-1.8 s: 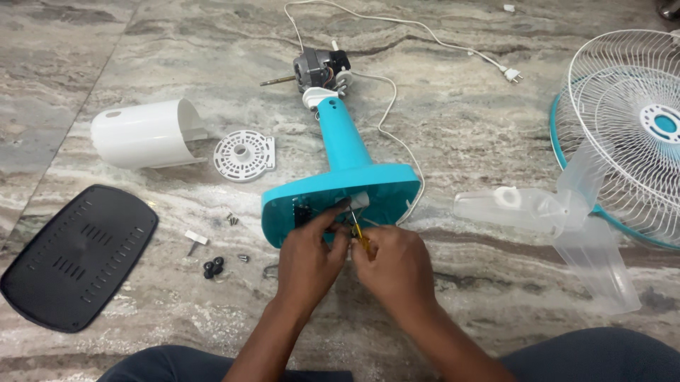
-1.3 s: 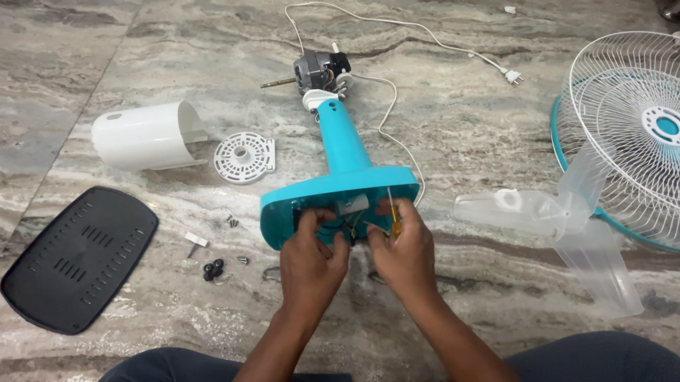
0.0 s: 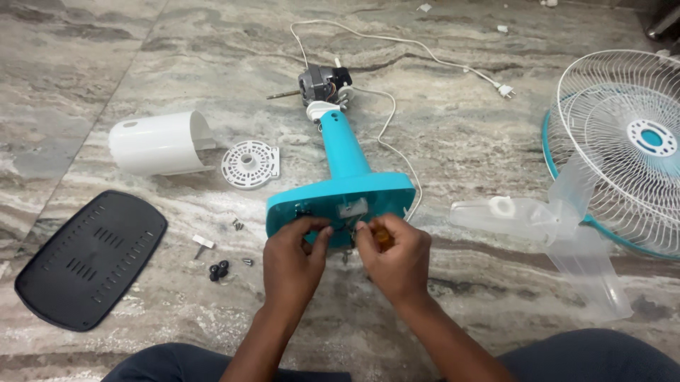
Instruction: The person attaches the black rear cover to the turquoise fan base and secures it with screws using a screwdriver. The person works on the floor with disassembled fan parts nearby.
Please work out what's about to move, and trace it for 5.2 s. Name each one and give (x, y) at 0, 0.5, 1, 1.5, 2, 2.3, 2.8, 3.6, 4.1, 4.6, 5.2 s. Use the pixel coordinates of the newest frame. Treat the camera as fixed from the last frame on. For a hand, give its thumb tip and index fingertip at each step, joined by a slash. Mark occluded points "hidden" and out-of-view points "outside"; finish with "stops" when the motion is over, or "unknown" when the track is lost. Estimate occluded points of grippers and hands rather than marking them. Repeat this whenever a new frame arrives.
black vented base cover: (92, 259) (92, 259) (92, 259) (92, 259) (92, 259) (92, 259) (92, 259) (83, 256) (43, 242) (51, 221) (260, 230)
yellow-handled screwdriver: (379, 235) (389, 241) (369, 271) (364, 280) (438, 221) (427, 232) (375, 258) (360, 259) (360, 261) (361, 260) (387, 244)
left hand: (329, 231)/(325, 225) (280, 241)/(269, 233) (251, 224)/(241, 220) (271, 244)/(259, 245) (257, 237)/(254, 235) (259, 237)/(252, 234) (239, 234)/(230, 228) (163, 246)/(143, 245) (64, 236)/(53, 238) outside (176, 244)/(193, 234)
right hand: (361, 222)/(369, 233) (369, 228)/(376, 234) (352, 275)/(359, 275) (356, 284)/(355, 271) (426, 227)/(427, 222) (420, 242)/(423, 239) (371, 269)/(370, 260) (360, 269)/(355, 260) (358, 270)/(354, 259) (358, 271)/(354, 259) (377, 248)/(356, 251)

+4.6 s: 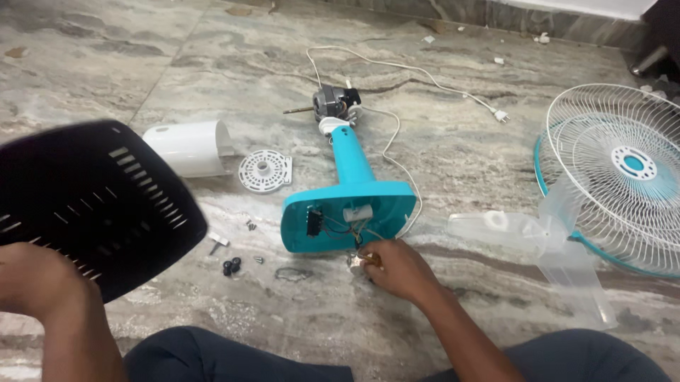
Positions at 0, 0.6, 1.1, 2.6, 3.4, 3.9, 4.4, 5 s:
black vented base cover: (93, 210) (283, 227) (348, 254) (372, 240) (367, 233) (367, 229) (336, 246) (270, 236)
yellow-handled screwdriver: (371, 259) (397, 242) (434, 241) (446, 217) (449, 215) (450, 208) (461, 205) (420, 228)
left hand: (11, 258)/(37, 229) (208, 234)/(223, 226) (270, 257)/(271, 246) (297, 246)/(292, 235) (291, 239)/(287, 231) (291, 237)/(287, 235) (256, 236)/(266, 226) (207, 257)/(206, 241)
right hand: (368, 268)/(364, 258) (389, 244)/(368, 248) (405, 246)/(407, 246) (425, 213)/(435, 202) (427, 208)/(433, 199) (423, 204)/(431, 198) (440, 192)/(434, 209) (402, 244)/(406, 223)

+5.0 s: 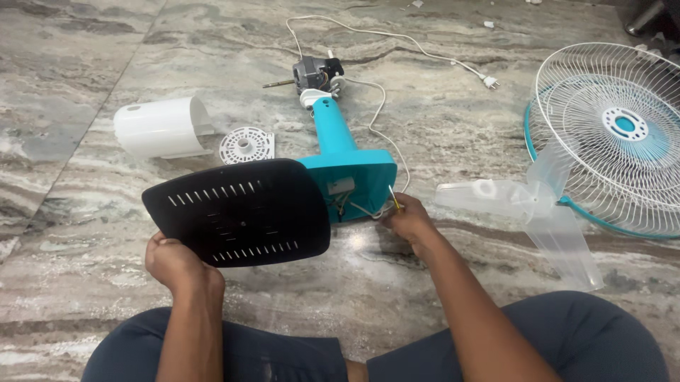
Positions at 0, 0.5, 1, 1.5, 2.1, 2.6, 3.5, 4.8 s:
black vented base cover: (240, 214) (241, 214) (264, 224) (308, 241) (318, 207) (316, 205) (308, 202) (316, 196)
turquoise fan base with motor: (339, 158) (339, 158) (339, 158) (339, 158) (339, 158) (339, 158) (339, 158) (318, 144)
yellow-handled screwdriver: (396, 202) (410, 196) (431, 181) (424, 179) (420, 176) (412, 182) (401, 190) (406, 186)
left hand: (177, 238)/(175, 222) (176, 240)/(174, 223) (190, 230)/(195, 214) (230, 213)/(246, 198) (240, 211)/(249, 201) (252, 219)/(248, 210) (246, 215)/(238, 207) (258, 212)/(244, 184)
right hand: (378, 218)/(382, 198) (388, 211)/(399, 208) (408, 185)/(414, 182) (407, 178)/(413, 175) (401, 176)/(398, 179) (397, 177)/(387, 184) (369, 199)/(379, 189) (374, 188)/(385, 189)

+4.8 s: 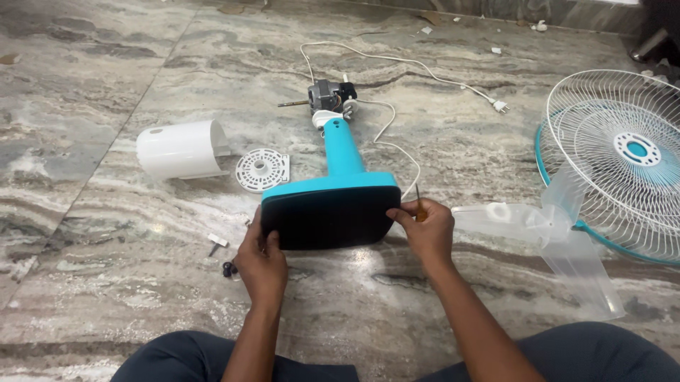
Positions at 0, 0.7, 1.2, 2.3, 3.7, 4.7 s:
black vented base cover: (329, 218) (334, 215) (335, 216) (344, 213) (349, 213) (375, 210)
yellow-handled screwdriver: (420, 209) (424, 205) (424, 206) (425, 207) (418, 202) (432, 201)
left hand: (272, 233)/(259, 205) (276, 231)/(268, 228) (274, 230)/(265, 225) (286, 221)/(277, 220) (309, 222)/(290, 195) (326, 241)/(317, 207)
right hand: (388, 211)/(399, 211) (393, 207)/(404, 207) (393, 205)/(404, 207) (399, 205)/(405, 211) (400, 202)/(402, 190) (420, 196)/(414, 194)

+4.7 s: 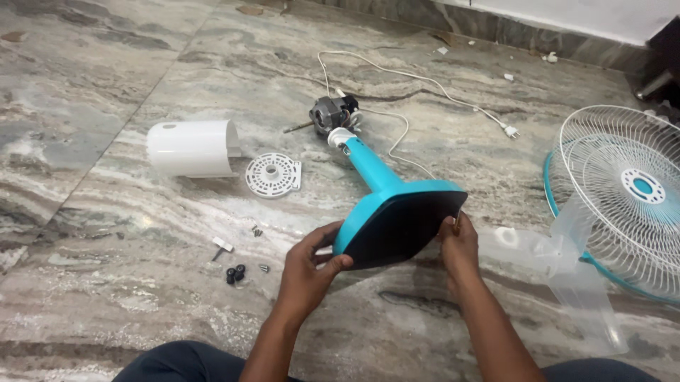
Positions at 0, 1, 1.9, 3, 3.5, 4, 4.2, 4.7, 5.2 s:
black vented base cover: (402, 228) (369, 225) (367, 230) (369, 228) (399, 249) (400, 261) (410, 206) (381, 220) (380, 238)
yellow-handled screwdriver: (457, 222) (447, 219) (445, 223) (452, 222) (490, 212) (489, 224) (528, 208) (481, 218) (461, 221)
left hand: (352, 257)/(344, 221) (307, 256)/(306, 216) (305, 247)/(304, 199) (311, 240)/(299, 208) (332, 249)/(344, 233) (373, 253)/(343, 223) (341, 259)/(320, 241) (331, 250)/(323, 239) (330, 243)/(319, 231)
right hand: (445, 216)/(437, 213) (428, 213)/(434, 214) (425, 216)/(433, 217) (431, 213)/(437, 209) (461, 197)/(460, 188) (447, 217)/(448, 209) (499, 192)/(499, 195) (450, 223)/(458, 215) (436, 221)/(444, 208)

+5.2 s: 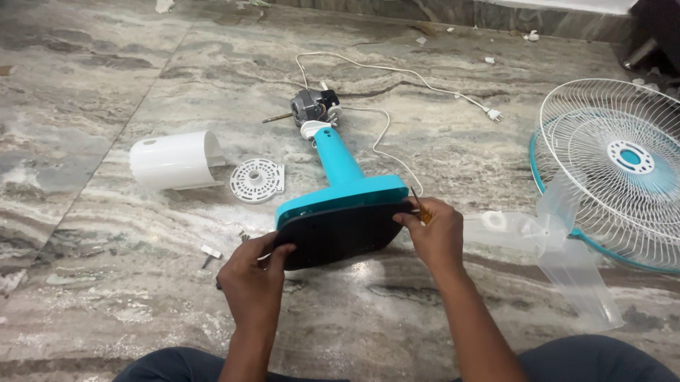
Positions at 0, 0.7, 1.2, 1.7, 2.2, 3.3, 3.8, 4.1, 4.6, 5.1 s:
black vented base cover: (340, 235) (341, 223) (341, 223) (336, 223) (334, 223) (321, 225) (331, 221) (334, 221) (330, 231) (332, 234)
yellow-handled screwdriver: (422, 211) (424, 205) (431, 200) (426, 199) (419, 204) (407, 201) (416, 196) (420, 195) (420, 211) (407, 221)
left hand: (287, 243)/(276, 232) (289, 236)/(276, 231) (287, 235)/(277, 234) (279, 233)/(272, 206) (272, 238)/(270, 204) (262, 235)/(256, 200) (290, 244)/(263, 199) (295, 260)/(266, 207) (287, 258)/(265, 225) (288, 262)/(265, 232)
right hand: (397, 212)/(405, 200) (395, 197)/(411, 186) (396, 201)/(408, 187) (391, 199)/(406, 194) (385, 200)/(401, 189) (380, 202)/(385, 182) (392, 190)/(392, 173) (394, 189)/(394, 174) (379, 227)/(393, 184) (371, 245)/(384, 205)

